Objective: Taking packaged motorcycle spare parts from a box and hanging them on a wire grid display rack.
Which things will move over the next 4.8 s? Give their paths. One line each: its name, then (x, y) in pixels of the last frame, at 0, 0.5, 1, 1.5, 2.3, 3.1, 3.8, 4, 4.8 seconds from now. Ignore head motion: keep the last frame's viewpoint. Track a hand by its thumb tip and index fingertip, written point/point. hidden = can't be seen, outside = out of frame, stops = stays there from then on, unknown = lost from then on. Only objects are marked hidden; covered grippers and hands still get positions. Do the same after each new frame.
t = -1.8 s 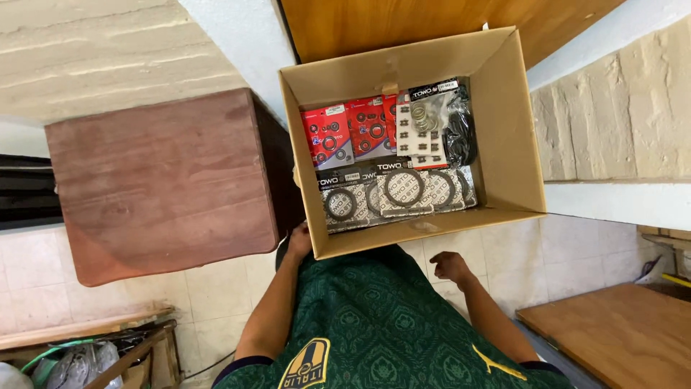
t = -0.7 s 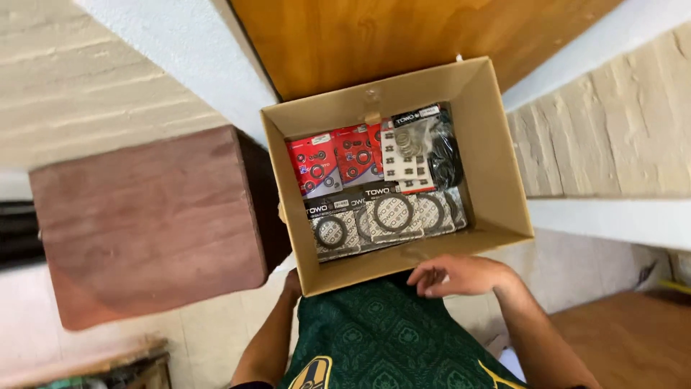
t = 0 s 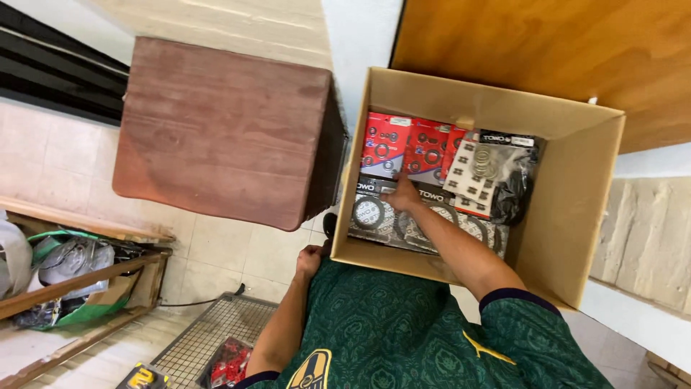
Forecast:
clear TOWO bag of metal springs: (493, 159) (493, 159) (493, 159) (509, 153) (518, 165) (424, 222) (400, 230) (342, 208) (201, 160)
MAX bag with black cargo net: (514, 194) (514, 194) (514, 194) (514, 194) (514, 194) (516, 183) (509, 195) (541, 193) (254, 185)
left hand: (321, 247)/(323, 246) (313, 243)/(316, 244) (320, 245)/(321, 244) (341, 247)/(340, 248) (317, 279)/(321, 277) (427, 224)/(422, 227) (400, 243)/(403, 239) (342, 223)/(341, 218) (171, 194)/(161, 182)
right hand: (380, 200)/(395, 179) (384, 197)/(394, 191) (381, 209)/(389, 188) (458, 173)/(475, 155) (514, 179)/(514, 174) (485, 195)/(508, 181) (507, 210)/(530, 192) (526, 218)/(564, 204) (229, 202)/(230, 178)

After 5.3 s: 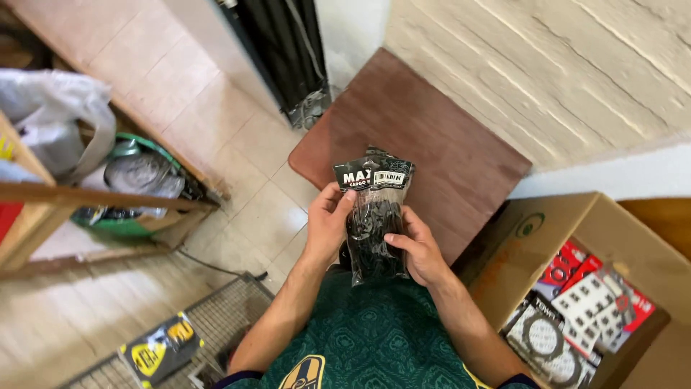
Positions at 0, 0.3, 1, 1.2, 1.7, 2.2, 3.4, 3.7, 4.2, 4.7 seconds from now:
MAX bag with black cargo net: (376, 219) (352, 241) (196, 357) outside outside outside outside outside outside outside
left hand: (356, 190)/(359, 185) (344, 211)/(335, 204) (223, 325)/(217, 335) outside outside outside outside outside outside outside
right hand: (384, 235)/(382, 212) (370, 249)/(360, 222) (240, 322)/(225, 300) (189, 368)/(182, 355) outside (106, 375)/(105, 360) outside outside outside outside

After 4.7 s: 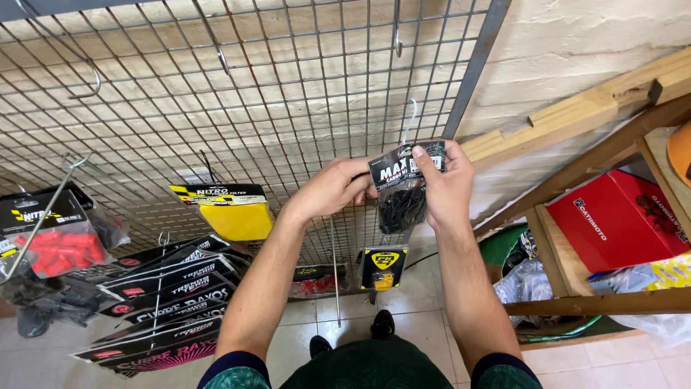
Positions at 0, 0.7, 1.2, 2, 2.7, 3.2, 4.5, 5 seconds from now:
clear TOWO bag of metal springs: outside outside outside outside outside outside (438, 377) (440, 311)
left hand: (370, 178)/(389, 176) (330, 341)/(319, 344) (356, 314)/(354, 319) (325, 362)/(325, 357) outside outside (423, 378)/(419, 368) (418, 337)/(405, 313)
right hand: (417, 147)/(426, 145) (433, 231)/(434, 238) (422, 346)/(414, 333) outside outside outside outside (481, 299)/(486, 293)

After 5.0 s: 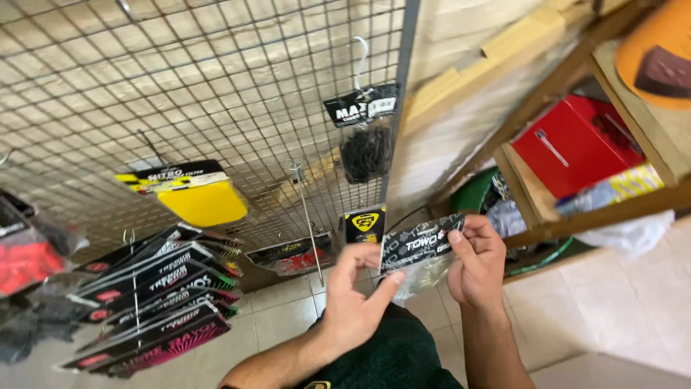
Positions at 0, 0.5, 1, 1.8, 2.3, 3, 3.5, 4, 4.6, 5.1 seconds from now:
clear TOWO bag of metal springs: (421, 255) (376, 145) (363, 131) (394, 112) hidden hidden hidden hidden hidden hidden
left hand: (398, 274)/(383, 254) (346, 165)/(327, 120) (338, 155)/(330, 106) (295, 348)/(307, 362) outside outside outside outside outside outside
right hand: (453, 232)/(458, 225) (406, 117)/(418, 99) (392, 112)/(402, 84) (394, 274)/(391, 277) (329, 304)/(326, 311) outside outside outside outside outside

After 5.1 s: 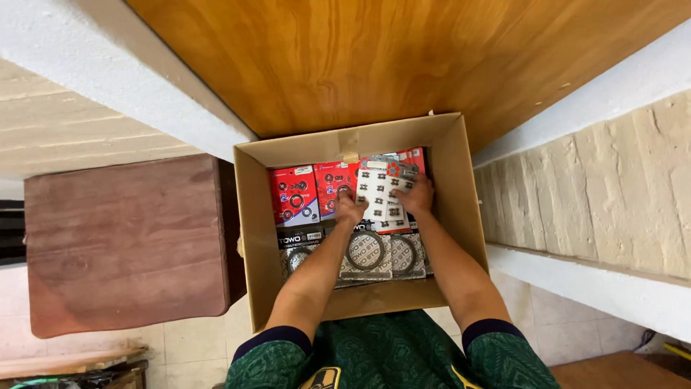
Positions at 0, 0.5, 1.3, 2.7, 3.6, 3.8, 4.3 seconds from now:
stack of white chain link cards: (388, 197) (382, 195) (377, 188) (339, 242) (179, 339) (170, 327) (174, 288)
white chain link card: (373, 190) (370, 190) (370, 171) (299, 218) (110, 338) (107, 328) (123, 276)
left hand: (369, 204)/(351, 194) (366, 203)/(351, 194) (369, 197)/(360, 189) (315, 281)/(295, 255) outside outside (55, 302)/(57, 291)
right hand: (393, 190)/(414, 178) (383, 196)/(394, 183) (368, 197)/(398, 182) (305, 290)/(314, 245) outside/(98, 378) outside/(104, 352) (98, 339)/(106, 299)

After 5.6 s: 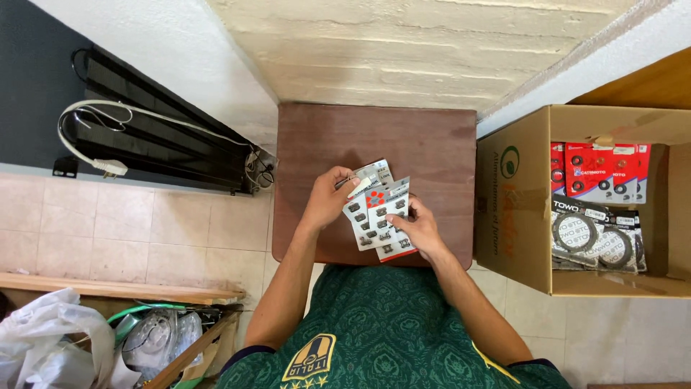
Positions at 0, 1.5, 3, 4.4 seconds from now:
stack of white chain link cards: (391, 219) (397, 216) (374, 238) (374, 238)
white chain link card: (364, 209) (371, 209) (365, 184) (273, 367)
left hand: (360, 181)/(358, 179) (349, 175)/(352, 176) (362, 203)/(354, 188) (288, 378)/(262, 385)
right hand: (384, 218)/(395, 212) (391, 208)/(391, 177) (390, 184)/(386, 183) (287, 354)/(269, 349)

